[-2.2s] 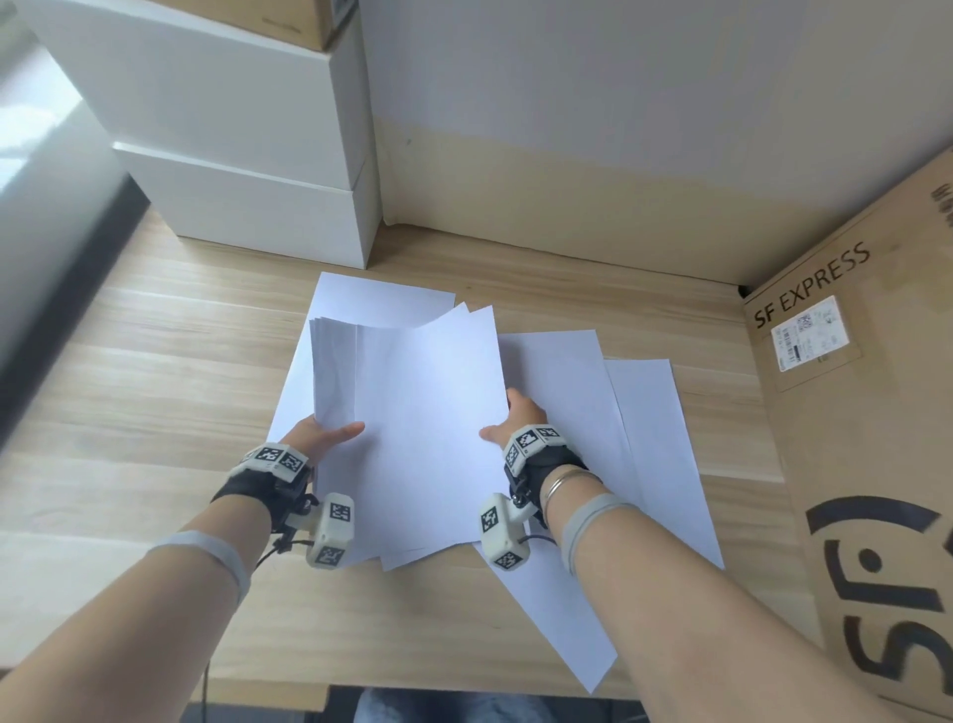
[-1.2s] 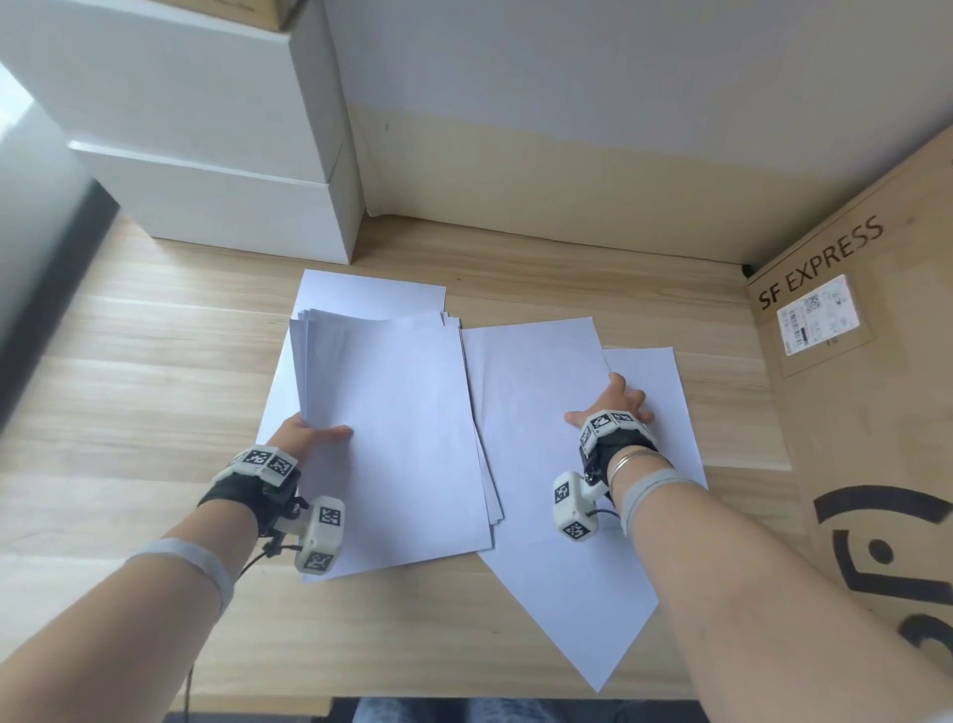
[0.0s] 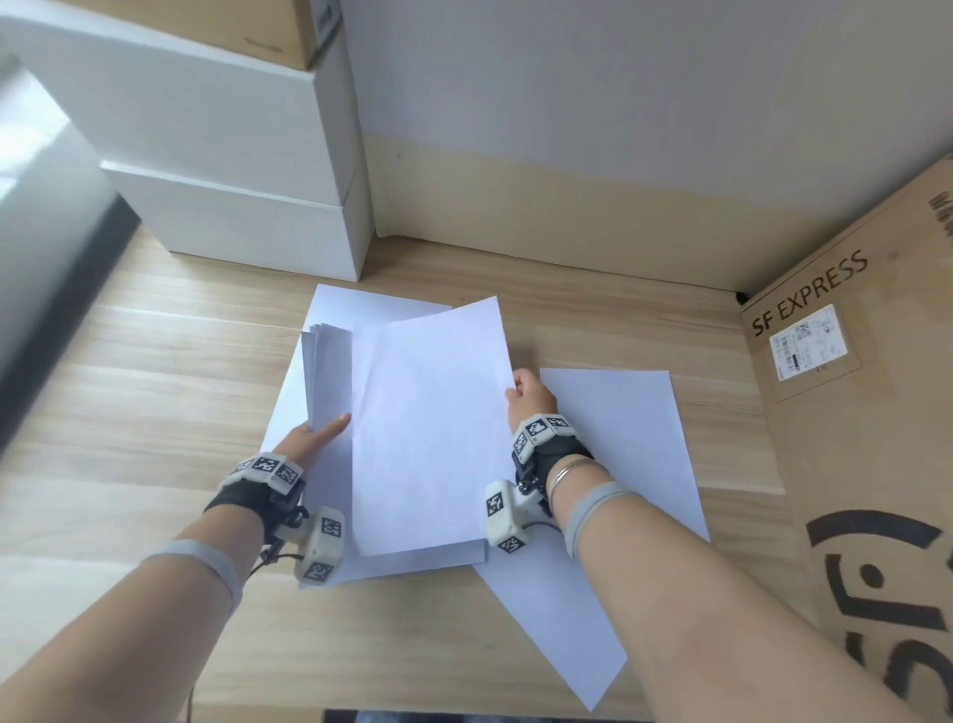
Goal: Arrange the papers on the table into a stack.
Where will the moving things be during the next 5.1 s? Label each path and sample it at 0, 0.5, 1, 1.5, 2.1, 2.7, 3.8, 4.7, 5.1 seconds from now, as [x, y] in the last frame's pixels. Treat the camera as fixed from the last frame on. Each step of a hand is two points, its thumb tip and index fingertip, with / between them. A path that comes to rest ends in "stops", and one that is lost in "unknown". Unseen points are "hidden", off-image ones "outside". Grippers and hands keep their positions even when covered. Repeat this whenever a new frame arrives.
stack of white papers: [384, 450] [388, 455] [396, 452] [401, 456] [404, 460] [418, 473] [417, 457] [421, 358] [418, 364]
white paper sheet: [432, 429] [393, 447] hidden hidden hidden hidden hidden hidden hidden
white paper sheet: [551, 589] [551, 589] [551, 589] [577, 558] [584, 565] [640, 514] [424, 483] hidden hidden
left hand: [354, 413]/[329, 430] [354, 444]/[338, 444] [351, 439]/[342, 431] [355, 442]/[346, 434] [359, 448]/[346, 439] [375, 459]/[359, 451] [378, 441]/[360, 446] [381, 385]/[360, 335] [377, 406]/[364, 360]
right hand: [515, 392]/[507, 388] [475, 409]/[465, 398] [561, 471]/[578, 427] [563, 482]/[581, 443] [563, 482]/[574, 457] [640, 385]/[632, 383] [492, 413]/[509, 400] [472, 378]/[491, 350] [464, 395]/[497, 370]

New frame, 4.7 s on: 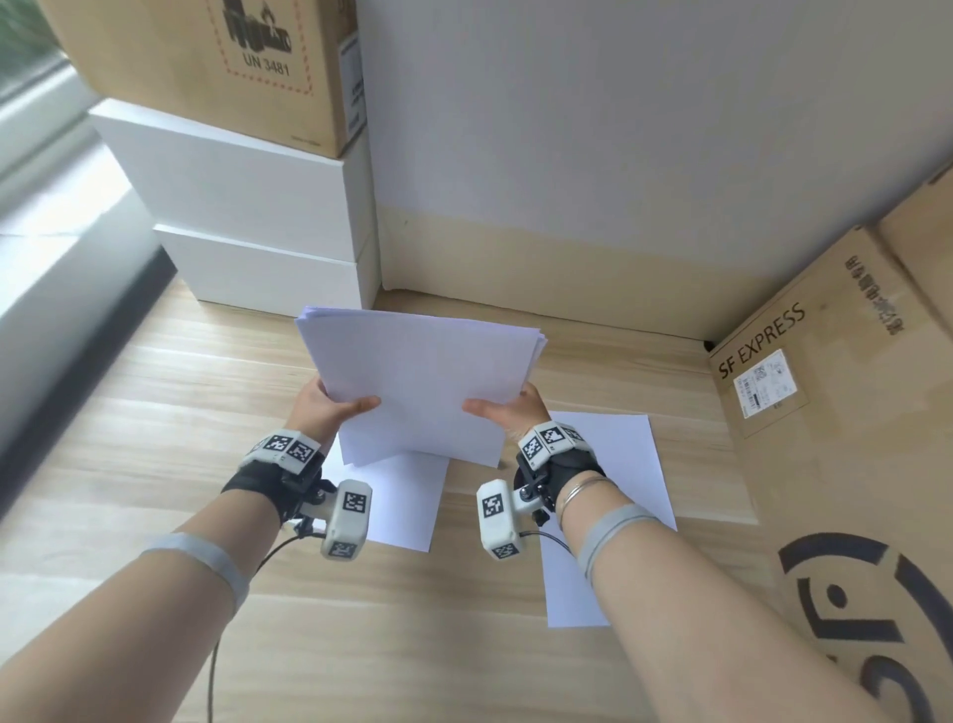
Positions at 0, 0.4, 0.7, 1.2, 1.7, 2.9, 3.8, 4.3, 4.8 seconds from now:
stack of white papers: [421, 388] [418, 394] [413, 374] [358, 420] [350, 441] [378, 456] [390, 482] [402, 484] [435, 477]
white paper sheet: [390, 489] [390, 489] [390, 489] [443, 393] [450, 457] [487, 463] [478, 454] [404, 470] hidden
white paper sheet: [614, 484] [614, 484] [614, 484] [614, 484] [614, 484] [614, 484] [614, 484] [614, 484] [594, 509]
left hand: [387, 407]/[369, 368] [382, 429]/[371, 391] [374, 410]/[368, 394] [307, 433]/[303, 432] [303, 457]/[301, 452] [333, 468]/[332, 465] [371, 477]/[351, 493] [374, 484]/[355, 494] [398, 474]/[385, 477]
right hand: [465, 405]/[483, 383] [458, 422]/[488, 403] [455, 405]/[469, 409] [438, 400]/[431, 428] [476, 453]/[471, 456] [519, 438]/[520, 441] [549, 420]/[544, 422] [469, 443]/[466, 440] [623, 486]/[643, 467]

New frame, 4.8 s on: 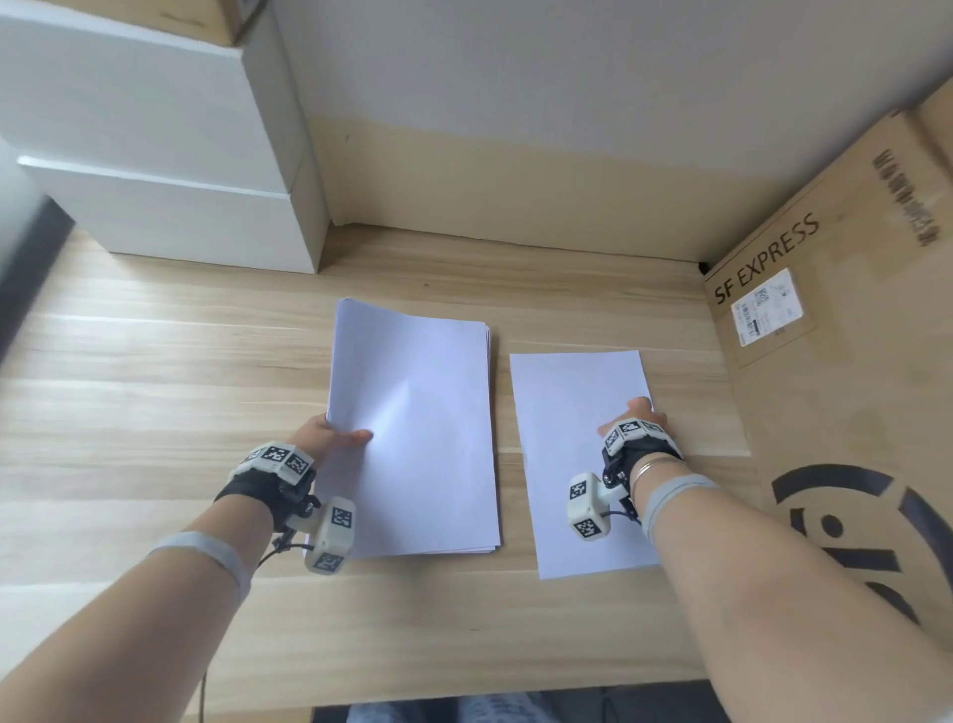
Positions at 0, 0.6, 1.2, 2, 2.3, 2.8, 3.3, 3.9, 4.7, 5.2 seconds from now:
stack of white papers: [411, 437] [438, 438] [434, 440] [449, 424] [467, 345] [468, 314] [471, 304] [476, 306] [476, 309] [468, 304]
white paper sheet: [584, 459] [592, 453] [538, 419] hidden hidden hidden hidden hidden hidden hidden
left hand: [369, 439]/[356, 442] [398, 439]/[381, 443] [407, 440]/[390, 444] [413, 428]/[389, 439] [431, 371]/[412, 377] [425, 322]/[403, 284] [358, 166]/[389, 209] [359, 176]/[384, 180] [428, 315]/[411, 287] [423, 306]/[412, 281]
right hand: [614, 430]/[634, 407] [649, 427]/[657, 432] [602, 385]/[600, 389] [498, 401]/[538, 379] [536, 353]/[540, 341] [528, 309]/[538, 291] [529, 287]/[545, 277] [521, 297]/[542, 290] [600, 196]/[551, 222] [528, 257]/[545, 238]

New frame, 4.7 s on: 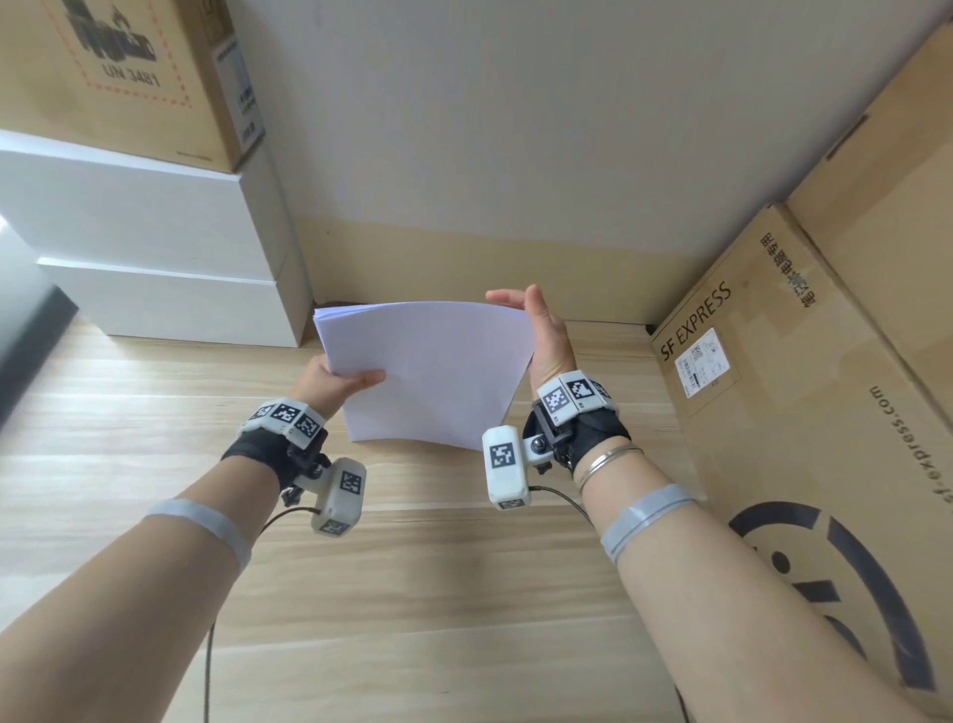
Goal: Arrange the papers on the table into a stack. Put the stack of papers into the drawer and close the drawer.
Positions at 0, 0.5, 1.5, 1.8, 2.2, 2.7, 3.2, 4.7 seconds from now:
stack of white papers: [432, 373] [426, 369] [427, 367] [417, 397] [394, 458] [342, 518] [221, 666] outside
left hand: [392, 380]/[378, 356] [386, 372]/[379, 351] [386, 403]/[381, 392] [381, 436]/[374, 424] [364, 497]/[346, 489] [297, 547]/[288, 519] [177, 705]/[152, 670] outside
right hand: [523, 280]/[489, 300] [474, 329]/[488, 313] [461, 405]/[477, 406] [453, 424]/[485, 424] [439, 471]/[482, 449] [388, 499]/[425, 483] [303, 560]/[290, 560] outside

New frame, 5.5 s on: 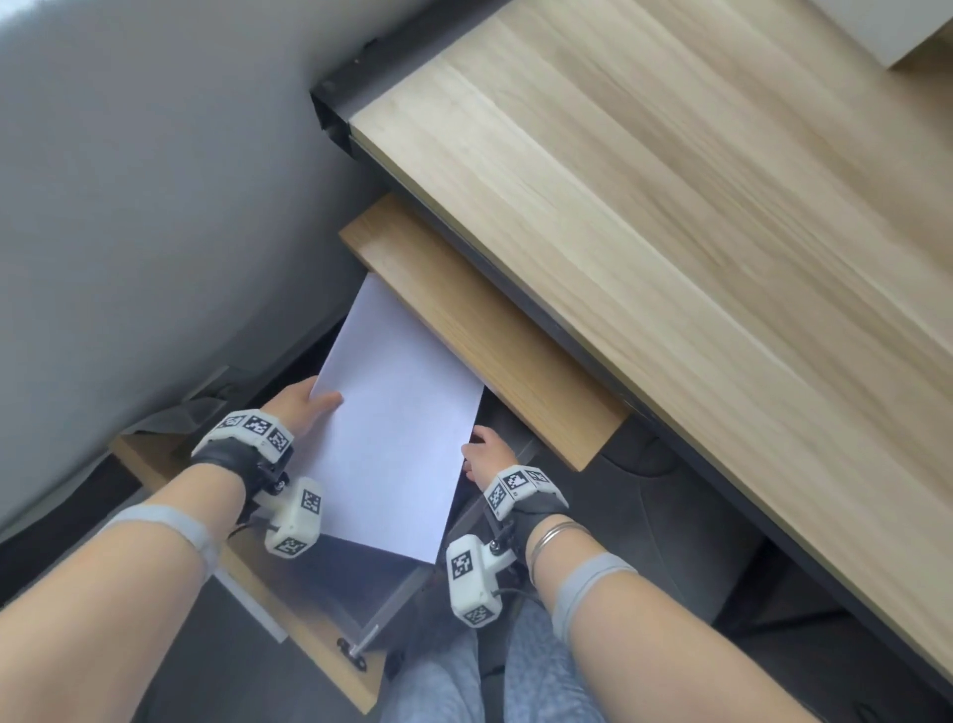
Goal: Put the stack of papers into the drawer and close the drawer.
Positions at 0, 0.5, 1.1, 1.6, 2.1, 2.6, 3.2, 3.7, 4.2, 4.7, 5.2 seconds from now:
stack of white papers: [390, 425] [433, 421] [432, 436] [419, 484] [419, 484] [419, 484] [419, 484] [419, 484] hidden hidden hidden
gray drawer with wooden front: [328, 522] [328, 522] [328, 522] [328, 522] [348, 465] [353, 464] [388, 432] [424, 390] [450, 367] [484, 393] [518, 423]
left hand: [338, 396]/[335, 390] [387, 401]/[385, 397] [366, 414]/[366, 397] [346, 418]/[350, 400] [246, 495]/[202, 473] [255, 496]/[226, 470] [316, 437]/[300, 422] [389, 417]/[395, 408] [451, 376]/[451, 355] [461, 365]/[468, 333] [548, 370]/[546, 374]
right hand: [463, 449]/[463, 430] [474, 426]/[454, 418] [502, 410]/[476, 403] [523, 408]/[496, 403] [511, 407]/[484, 408] [513, 417]/[485, 419] [550, 396]/[523, 395] [571, 408]/[549, 408] [570, 414]/[553, 412] [585, 426]/[565, 426] [628, 409]/[624, 426]

